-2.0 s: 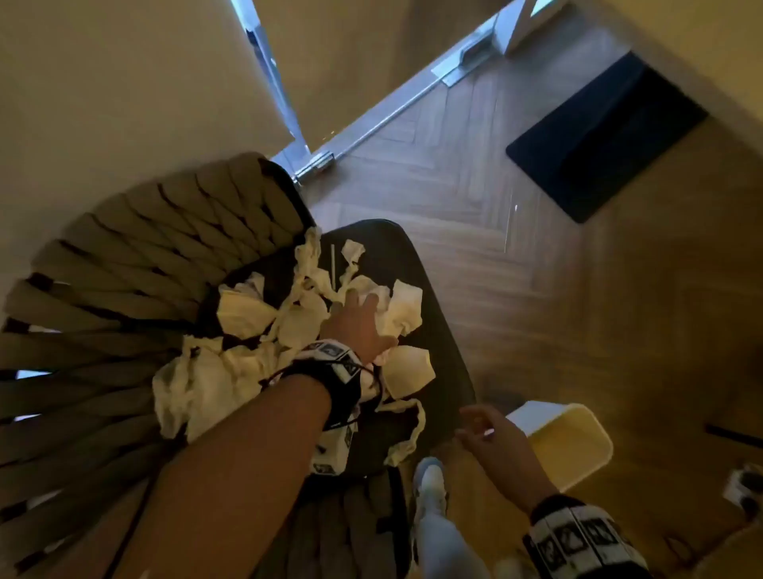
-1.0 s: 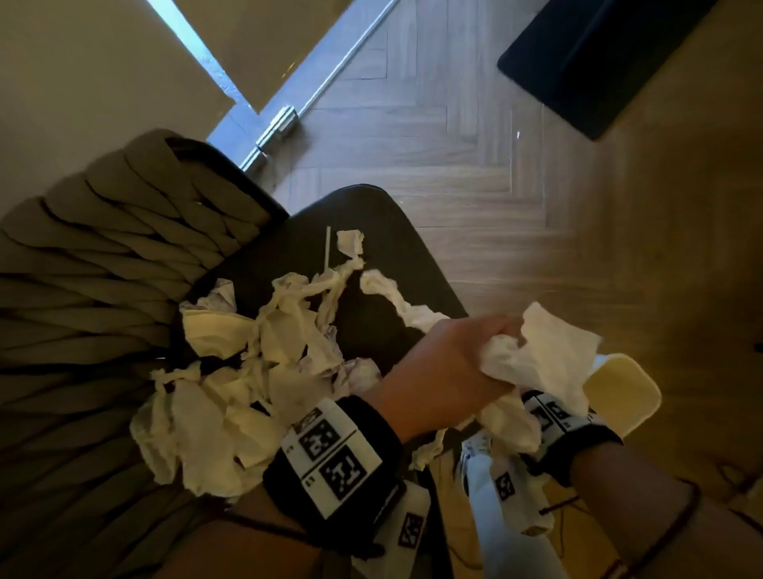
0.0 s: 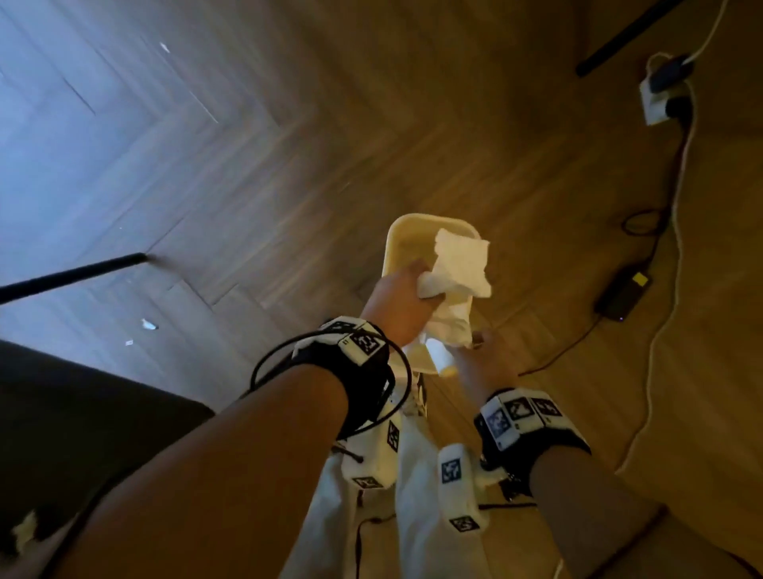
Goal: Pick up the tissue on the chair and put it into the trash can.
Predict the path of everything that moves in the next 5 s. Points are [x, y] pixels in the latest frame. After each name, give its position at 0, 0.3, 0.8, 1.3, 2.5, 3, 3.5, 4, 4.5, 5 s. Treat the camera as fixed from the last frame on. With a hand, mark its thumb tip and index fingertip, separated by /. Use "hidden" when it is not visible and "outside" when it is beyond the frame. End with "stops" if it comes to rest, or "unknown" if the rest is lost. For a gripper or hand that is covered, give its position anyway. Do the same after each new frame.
bunch of tissue and flattened cups: [455, 281] [443, 272] [344, 295] hidden hidden hidden hidden hidden hidden hidden
long tissue with a straw: outside outside outside outside outside outside outside outside [479, 237] [412, 245]
crumpled lilac paper: outside outside outside outside outside outside outside [322, 410] [449, 366] [436, 317]
left hand: [444, 291]/[436, 271] [444, 299]/[418, 269] [276, 361]/[284, 365] [91, 576]/[74, 506] outside outside outside outside [475, 192]/[487, 207] [421, 248]/[419, 245]
right hand: [448, 338]/[459, 340] [459, 327]/[464, 325] [279, 354]/[284, 358] [81, 521]/[90, 513] outside outside outside [282, 413]/[325, 390] [443, 345]/[466, 329] [437, 308]/[459, 308]

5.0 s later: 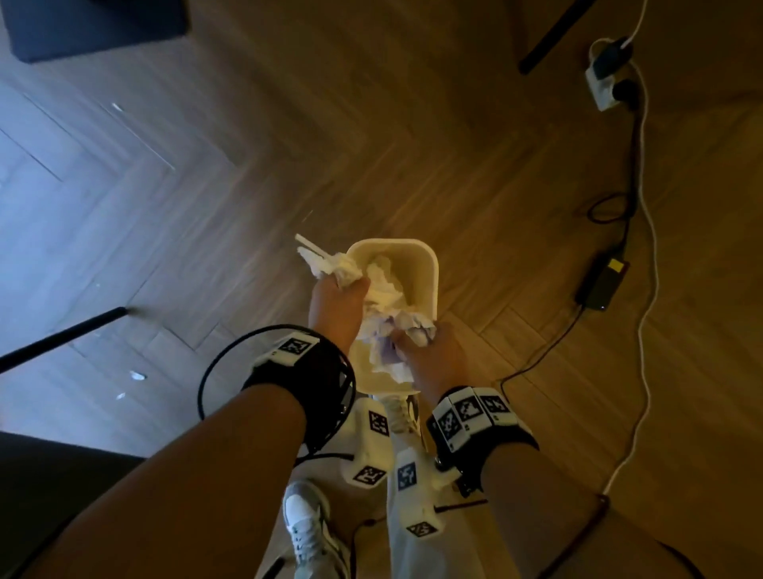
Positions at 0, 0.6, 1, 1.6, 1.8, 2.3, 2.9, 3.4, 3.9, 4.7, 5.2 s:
long tissue with a straw: [355, 277] [337, 311] hidden hidden hidden hidden hidden hidden hidden hidden hidden
white and lilac paper wad: outside outside outside outside outside outside outside outside outside [398, 380] hidden
flattened paper cup scrap: hidden hidden hidden hidden hidden outside outside outside outside [228, 404] [373, 347]
left hand: [367, 277]/[366, 274] [304, 360]/[302, 370] outside outside outside outside outside outside outside [247, 366]/[235, 391] [356, 332]/[348, 330]
right hand: [395, 333]/[422, 328] [350, 369]/[350, 376] outside outside outside outside outside outside outside [388, 360]/[399, 348] [397, 360]/[412, 342]

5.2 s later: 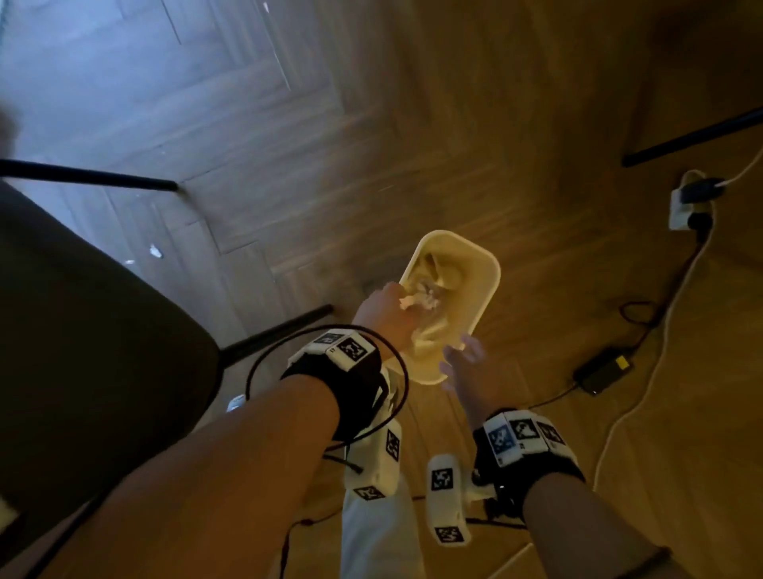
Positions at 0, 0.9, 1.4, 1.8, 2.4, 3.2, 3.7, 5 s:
left hand: [422, 302]/[408, 298] outside outside outside outside outside outside outside
right hand: [438, 344]/[450, 337] outside/[8, 429] outside outside outside outside outside outside

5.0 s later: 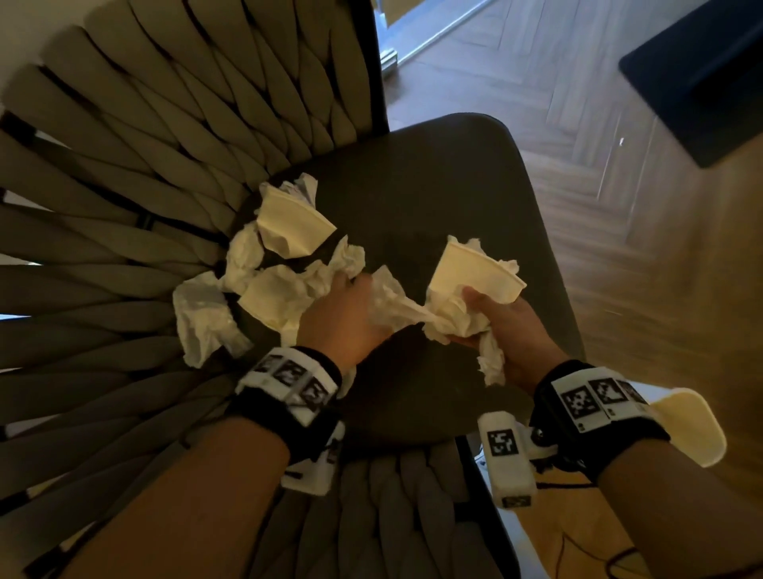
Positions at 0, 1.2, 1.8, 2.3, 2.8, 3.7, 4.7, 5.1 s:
crushed paper cup with tissue: [473, 286] [582, 336] [577, 358] [728, 422] [711, 464] hidden hidden hidden
large crumpled tissue: [364, 286] [554, 300] [487, 401] [715, 394] [760, 439] hidden hidden hidden
pair of crushed paper cups: [275, 300] [275, 300] [275, 300] [275, 300] [275, 300] [275, 300] [321, 313] [303, 312]
left hand: [387, 323]/[373, 279] [534, 280]/[536, 246] [455, 416]/[477, 369] [688, 355]/[671, 346] [729, 440]/[710, 421] [670, 335]/[654, 338] [318, 322]/[321, 318] [264, 313]/[256, 316]
right hand: [465, 290]/[469, 274] [578, 340]/[579, 326] [579, 362]/[575, 355] [716, 427]/[709, 418] [683, 478]/[663, 479] [696, 396]/[683, 395] [308, 250]/[328, 196] [283, 232]/[284, 187]

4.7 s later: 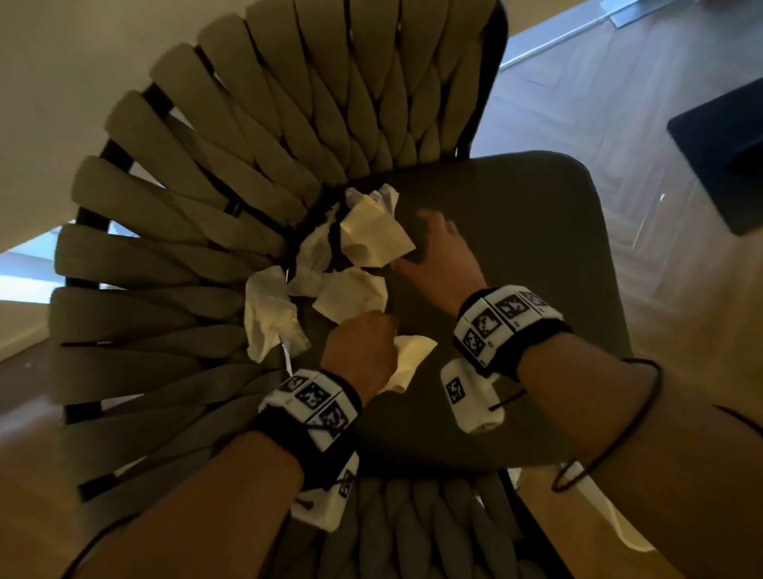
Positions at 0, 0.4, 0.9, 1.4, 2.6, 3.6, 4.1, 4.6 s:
crushed cup stuffed with paper: [374, 230] [364, 229] [450, 261] [502, 311] hidden hidden hidden hidden
pair of crushed paper cups: [376, 322] [351, 317] [374, 319] [415, 333] [734, 514] hidden hidden hidden
crumpled white tissue: [272, 314] [272, 314] [272, 314] [272, 314] hidden [268, 302] [281, 279] [323, 379]
twisted white tissue: [314, 257] [314, 257] [314, 257] [314, 257] [314, 257] [314, 257] [315, 257] [355, 325]
left hand: [392, 335]/[391, 330] [341, 317]/[332, 319] [369, 306]/[374, 297] [417, 320]/[417, 319] [746, 520]/[743, 499] [358, 318]/[354, 324] [295, 313]/[287, 290] [309, 354]/[315, 344]
right hand: [394, 262]/[418, 212] [360, 239]/[365, 194] [444, 255]/[459, 235] [500, 306]/[512, 283] [708, 548]/[705, 559] [483, 367]/[475, 344] [317, 301]/[296, 252] [345, 311]/[343, 306]

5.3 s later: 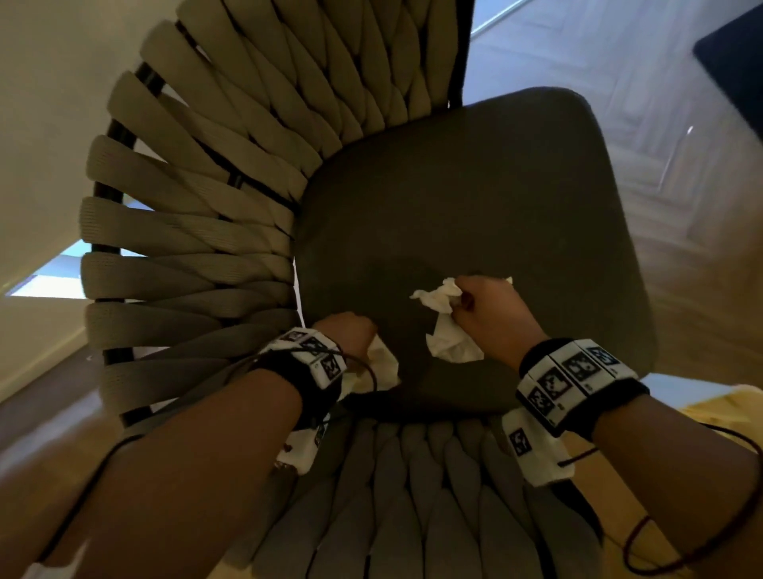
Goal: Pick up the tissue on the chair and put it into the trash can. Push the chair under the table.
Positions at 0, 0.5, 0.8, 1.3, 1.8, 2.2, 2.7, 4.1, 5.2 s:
woven-back chair: [381, 269] [381, 269] [381, 269] [381, 269] [381, 269] [381, 269] [381, 269] [410, 277] [595, 175]
crumpled white tissue: [355, 376] [664, 353] [756, 441] hidden hidden hidden hidden hidden hidden
twisted white tissue: [451, 320] outside outside hidden hidden hidden hidden hidden hidden
small crushed paper cup: [378, 364] [706, 328] outside outside outside hidden hidden hidden hidden
left hand: [371, 362]/[367, 350] [710, 329]/[687, 310] outside [756, 460]/[729, 412] outside outside outside [86, 275]/[158, 243] [424, 198]/[436, 174]
right hand: [449, 304]/[442, 298] [761, 366]/[753, 361] outside [710, 487]/[706, 479] outside [706, 550]/[695, 533] outside/[67, 568] [113, 355]/[152, 355] [467, 283]/[502, 265]

